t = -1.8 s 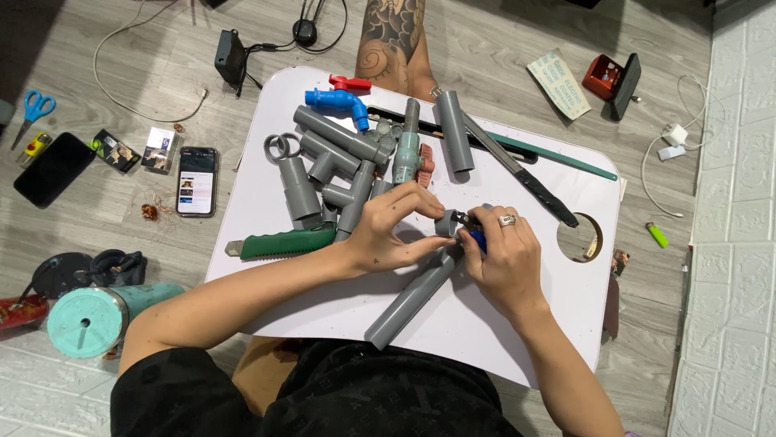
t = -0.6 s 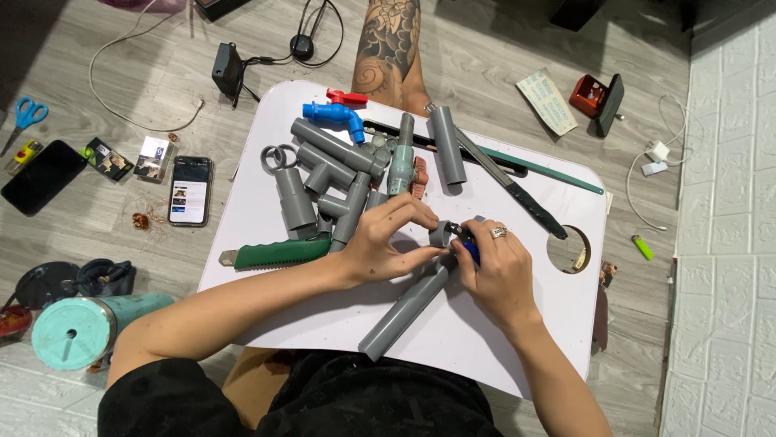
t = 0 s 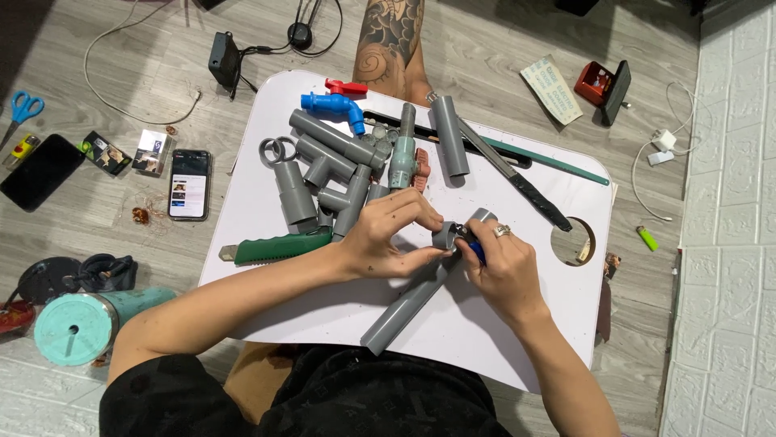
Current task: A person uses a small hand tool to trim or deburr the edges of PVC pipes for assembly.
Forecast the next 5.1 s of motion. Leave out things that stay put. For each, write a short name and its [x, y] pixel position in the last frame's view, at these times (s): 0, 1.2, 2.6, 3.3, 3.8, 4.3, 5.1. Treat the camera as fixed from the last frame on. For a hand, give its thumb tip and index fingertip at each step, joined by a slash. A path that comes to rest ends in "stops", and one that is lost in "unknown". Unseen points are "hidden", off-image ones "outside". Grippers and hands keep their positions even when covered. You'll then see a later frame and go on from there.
short gray PVC pipe ring: [444, 235] [455, 221] stops
small blue-handled cutters: [473, 245] [483, 234] stops
left hand: [448, 246]/[437, 231] [444, 233]/[442, 233] [445, 231]/[441, 231] [450, 232]/[449, 201] stops
right hand: [457, 239]/[468, 225] [464, 225]/[476, 216] [463, 227]/[479, 215] [460, 226]/[473, 218] stops

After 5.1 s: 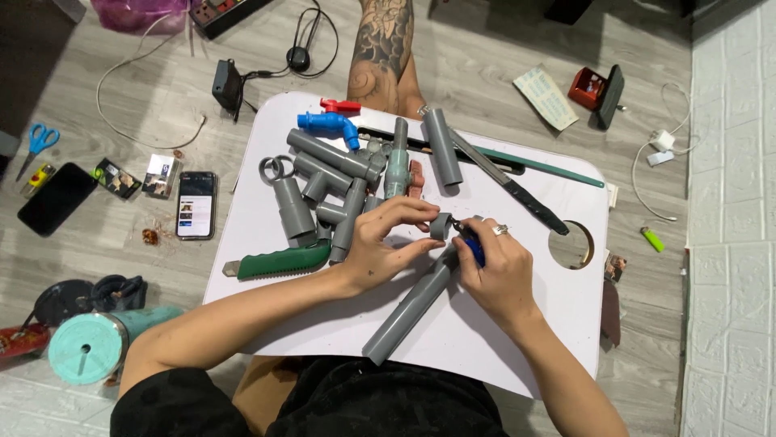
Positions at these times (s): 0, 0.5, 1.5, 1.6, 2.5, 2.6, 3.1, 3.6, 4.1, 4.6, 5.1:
short gray PVC pipe ring: [441, 226] [442, 226] [440, 223] [441, 223] [440, 231] [439, 229] [440, 229] [443, 231] [440, 234] [437, 239] [430, 238]
left hand: [441, 238]/[436, 214] [443, 238]/[438, 214] [440, 237]/[437, 212] [440, 235]/[437, 210] [442, 245]/[437, 219] [442, 242]/[436, 217] [442, 241]/[438, 217] [444, 244]/[438, 219] [445, 248]/[436, 219] [447, 251]/[436, 229] [435, 249]/[427, 227]
right hand: [453, 238]/[465, 223] [454, 235]/[465, 226] [451, 238]/[470, 231] [452, 238]/[470, 230] [450, 240]/[468, 236] [450, 239]/[467, 236] [450, 238]/[464, 229] [451, 237]/[466, 233] [447, 241]/[464, 235] [448, 248]/[465, 239] [445, 253]/[462, 244]

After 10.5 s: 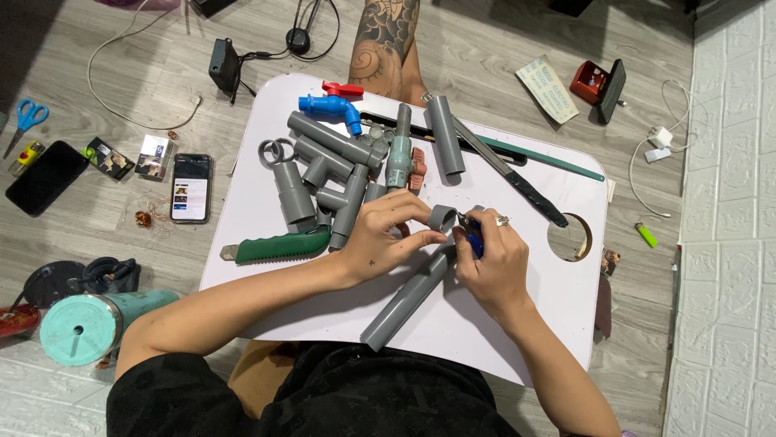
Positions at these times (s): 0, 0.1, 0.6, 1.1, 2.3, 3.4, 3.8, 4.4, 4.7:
right hand: [454, 226]/[465, 219] [454, 226]/[464, 220] [455, 228]/[458, 226] [458, 231]/[454, 230] [457, 233]/[449, 234] [456, 231]/[451, 235] [458, 229]/[461, 228] [458, 232]/[454, 229] [458, 232]/[454, 230]

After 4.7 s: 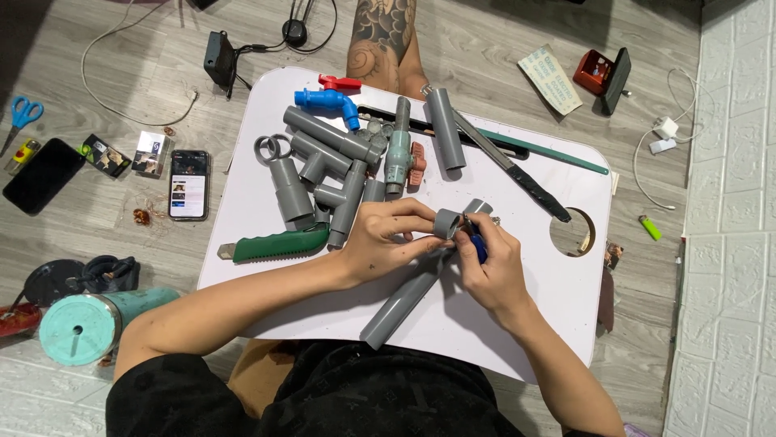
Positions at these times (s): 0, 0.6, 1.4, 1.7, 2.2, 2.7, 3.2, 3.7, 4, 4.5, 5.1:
right hand: [457, 229]/[453, 227] [458, 227]/[455, 236] [453, 227]/[459, 219] [453, 227]/[459, 217] [453, 225]/[461, 217] [455, 225]/[464, 223] [456, 224]/[469, 225] [457, 225]/[466, 220] [456, 226]/[465, 216] [456, 226]/[465, 218] [457, 227]/[467, 228]

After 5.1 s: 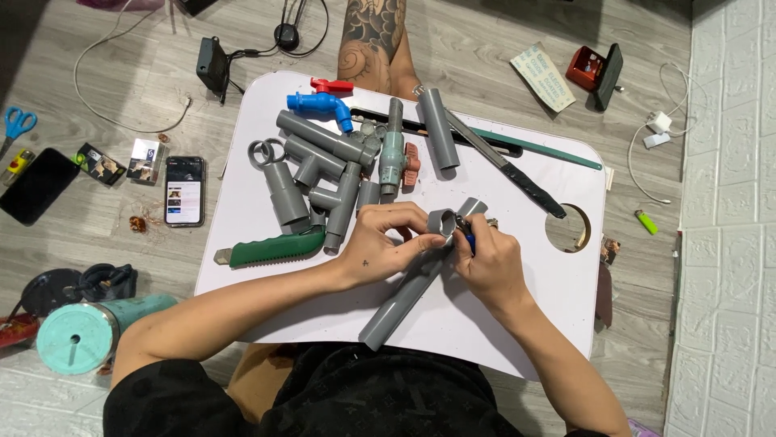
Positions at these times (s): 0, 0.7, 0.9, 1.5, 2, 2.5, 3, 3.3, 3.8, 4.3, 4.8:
left hand: [443, 236]/[435, 240] [436, 221]/[429, 234] [436, 217]/[432, 228] [436, 218]/[432, 215] [440, 224]/[439, 192] [438, 231]/[441, 184] [434, 225]/[440, 191] [442, 233]/[442, 199] stops
right hand: [453, 228]/[464, 229] [454, 229]/[465, 237] [453, 227]/[467, 233] [460, 225]/[465, 216] [455, 237]/[457, 218] [454, 232]/[460, 206] [453, 232]/[457, 204] [454, 232]/[461, 203] [452, 227]/[459, 208] [451, 228]/[459, 216] [446, 228]/[450, 228]

